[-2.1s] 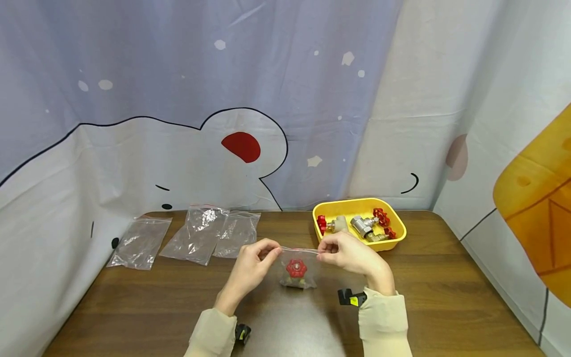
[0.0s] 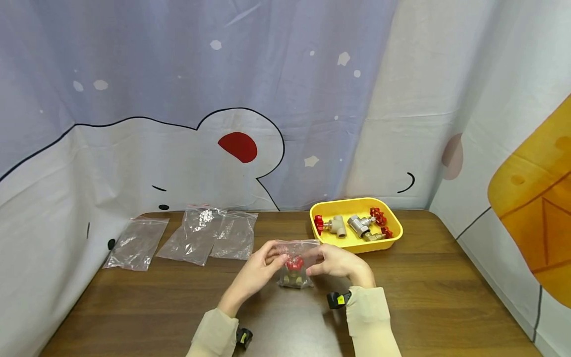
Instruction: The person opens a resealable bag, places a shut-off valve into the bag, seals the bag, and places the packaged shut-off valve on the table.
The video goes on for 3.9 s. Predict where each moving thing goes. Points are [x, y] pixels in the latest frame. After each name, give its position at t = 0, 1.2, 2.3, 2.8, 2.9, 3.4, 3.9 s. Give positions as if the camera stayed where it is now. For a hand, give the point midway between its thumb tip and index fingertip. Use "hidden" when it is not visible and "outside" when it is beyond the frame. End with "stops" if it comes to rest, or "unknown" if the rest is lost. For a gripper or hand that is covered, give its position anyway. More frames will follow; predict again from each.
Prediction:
clear bag packed with a red-handled valve: [295, 267] [276, 235] stops
left hand: [287, 249] [274, 234] [274, 229] stops
right hand: [303, 264] [285, 229] stops

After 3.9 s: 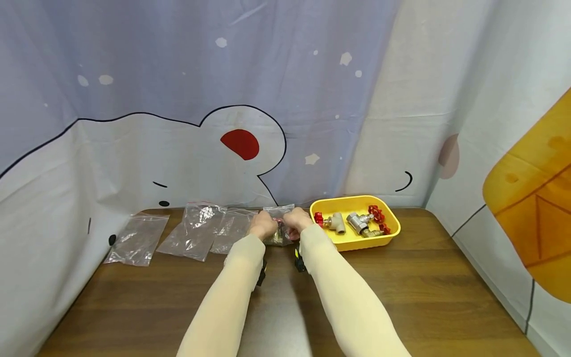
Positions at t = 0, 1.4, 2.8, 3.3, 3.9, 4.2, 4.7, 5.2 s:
clear resealable bag: [232, 229] [236, 233] [274, 248] [273, 256] [275, 258] [274, 259] [276, 257] [281, 259]
left hand: [272, 224] [228, 231] [261, 237] [261, 241] [264, 243] [264, 239] [262, 234] [275, 248]
right hand: [288, 222] [280, 215] [301, 219] [294, 235] [294, 243] [295, 243] [290, 244] [287, 247]

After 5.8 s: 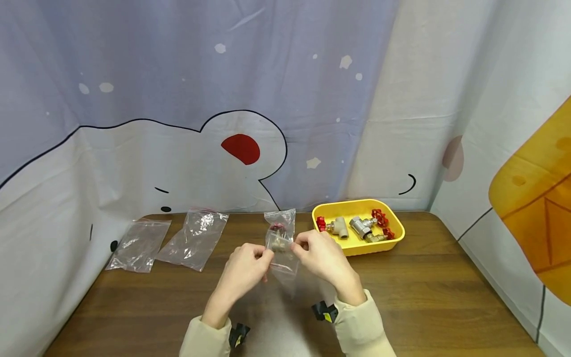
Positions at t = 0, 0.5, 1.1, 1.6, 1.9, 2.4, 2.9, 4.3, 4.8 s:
left hand: [269, 261] [262, 259] [268, 263] [265, 263] [265, 259] [264, 260] [254, 256] stops
right hand: [293, 248] [302, 247] [308, 246] [308, 246] [306, 245] [305, 237] [335, 222] [374, 225] unknown

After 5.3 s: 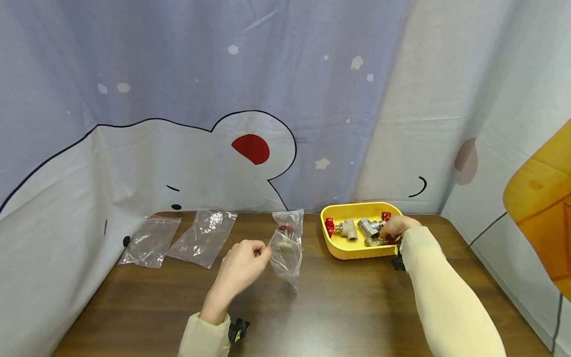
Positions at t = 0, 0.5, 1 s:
brass shut-off valve with red handwheel: [385, 239] [390, 238] [389, 225]
right hand: [383, 236] [383, 232] [383, 216]

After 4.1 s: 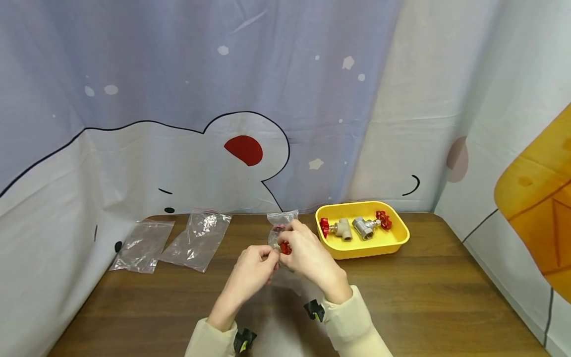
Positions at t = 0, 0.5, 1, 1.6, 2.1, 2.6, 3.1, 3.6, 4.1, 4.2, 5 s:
clear resealable bag: [285, 274] [284, 278] [278, 275] [279, 274] [271, 264] [277, 267] [284, 266] [284, 265] [293, 270] stops
brass shut-off valve with red handwheel: [285, 252] [285, 260] [278, 287] [277, 282] [271, 279] [283, 280] [289, 277] [287, 276] [299, 281] stops
left hand: [278, 259] [282, 260] [278, 254] [273, 248] [254, 237] [259, 244] [269, 246] [266, 245] [274, 249] stops
right hand: [279, 250] [279, 257] [280, 244] [287, 262] [287, 258] [297, 254] [309, 253] [305, 247] [313, 250] [314, 248] [297, 239]

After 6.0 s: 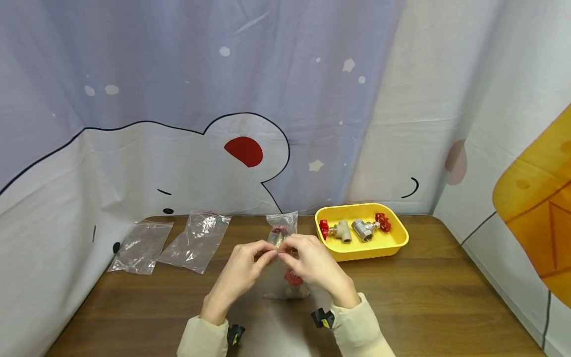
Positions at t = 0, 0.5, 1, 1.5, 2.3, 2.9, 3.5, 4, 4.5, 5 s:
right hand: [278, 253] [279, 254] [279, 254] [284, 256] [286, 256] [287, 257] [291, 258] [290, 259] [294, 260] [294, 262]

